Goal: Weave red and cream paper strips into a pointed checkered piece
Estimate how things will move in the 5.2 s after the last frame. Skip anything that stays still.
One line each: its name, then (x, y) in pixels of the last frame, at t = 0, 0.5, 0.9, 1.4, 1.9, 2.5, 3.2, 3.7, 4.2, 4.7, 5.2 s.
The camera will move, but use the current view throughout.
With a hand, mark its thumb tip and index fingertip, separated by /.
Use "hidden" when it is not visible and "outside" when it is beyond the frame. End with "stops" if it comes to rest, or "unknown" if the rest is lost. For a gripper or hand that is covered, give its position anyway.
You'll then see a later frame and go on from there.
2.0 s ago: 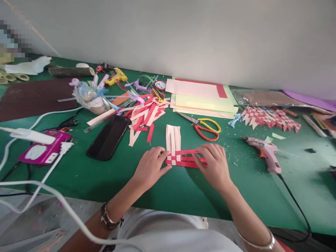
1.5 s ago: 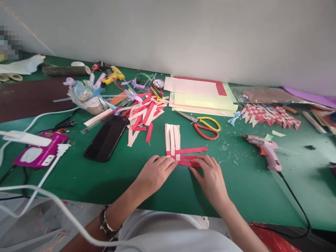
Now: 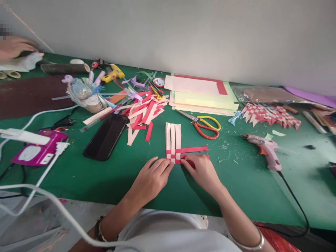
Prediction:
left hand: (165, 172)/(174, 166) (178, 163)/(179, 148) (176, 162)/(179, 147) (175, 162)/(176, 146) (174, 162)/(173, 146) (173, 162)/(173, 145) (169, 161)/(169, 150) (175, 177)/(179, 163) (179, 186)/(179, 166) stops
right hand: (183, 159)/(186, 167) (185, 159)/(189, 167) (188, 158)/(192, 166) (184, 163)/(179, 148) (180, 161)/(174, 148) (179, 162)/(174, 150) (176, 162)/(177, 151) (193, 160)/(192, 157) (189, 157)/(191, 162) (189, 154)/(190, 161) (190, 152)/(188, 149)

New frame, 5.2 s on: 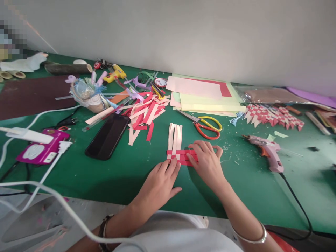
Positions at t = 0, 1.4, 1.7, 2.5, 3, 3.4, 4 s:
right hand: (191, 152)/(189, 149) (185, 151)/(186, 156) (182, 152)/(186, 155) (182, 151)/(180, 151) (186, 149)/(182, 152) (184, 148)/(181, 151) (190, 159)/(187, 154)

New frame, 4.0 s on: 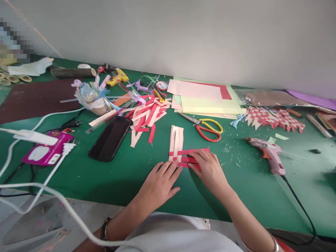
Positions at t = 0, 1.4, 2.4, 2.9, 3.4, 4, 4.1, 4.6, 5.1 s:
right hand: (192, 161)/(188, 156) (188, 155)/(188, 163) (190, 158)/(195, 162) (200, 163)/(196, 155) (208, 160)/(201, 155) (196, 153)/(191, 144) (194, 151)/(188, 146) (190, 152)/(186, 154) (193, 153)/(187, 150)

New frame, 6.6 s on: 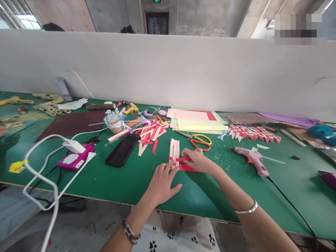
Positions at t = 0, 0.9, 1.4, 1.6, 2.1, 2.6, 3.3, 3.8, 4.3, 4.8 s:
left hand: (180, 183)/(179, 169) (179, 183)/(180, 170) (179, 183)/(180, 170) (179, 183)/(180, 170) (179, 183)/(180, 169) (180, 186)/(180, 169) (174, 176)/(177, 166) (176, 168)/(175, 167) stops
right hand: (185, 160)/(183, 158) (181, 158)/(184, 163) (183, 160)/(185, 163) (183, 161)/(184, 163) (187, 160)/(188, 162) (190, 162)/(189, 162) (182, 169)/(181, 163) (178, 166)/(178, 165) (179, 170)/(178, 166) (177, 169)/(178, 163)

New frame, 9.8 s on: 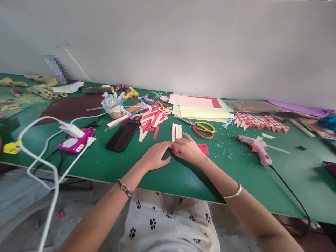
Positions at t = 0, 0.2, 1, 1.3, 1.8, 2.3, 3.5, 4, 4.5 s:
left hand: (170, 157)/(174, 149) (173, 155)/(175, 147) (175, 150)/(175, 146) (176, 150)/(175, 146) (173, 155)/(178, 145) (175, 163)/(179, 149) (175, 170)/(180, 154) (183, 181)/(181, 160) (182, 174)/(183, 160)
right hand: (174, 149)/(174, 150) (177, 151)/(174, 147) (178, 151)/(176, 146) (178, 151)/(176, 146) (184, 145)/(182, 138) (180, 153)/(180, 143) (183, 157)/(180, 148) (194, 161)/(190, 157) (194, 160)/(192, 157)

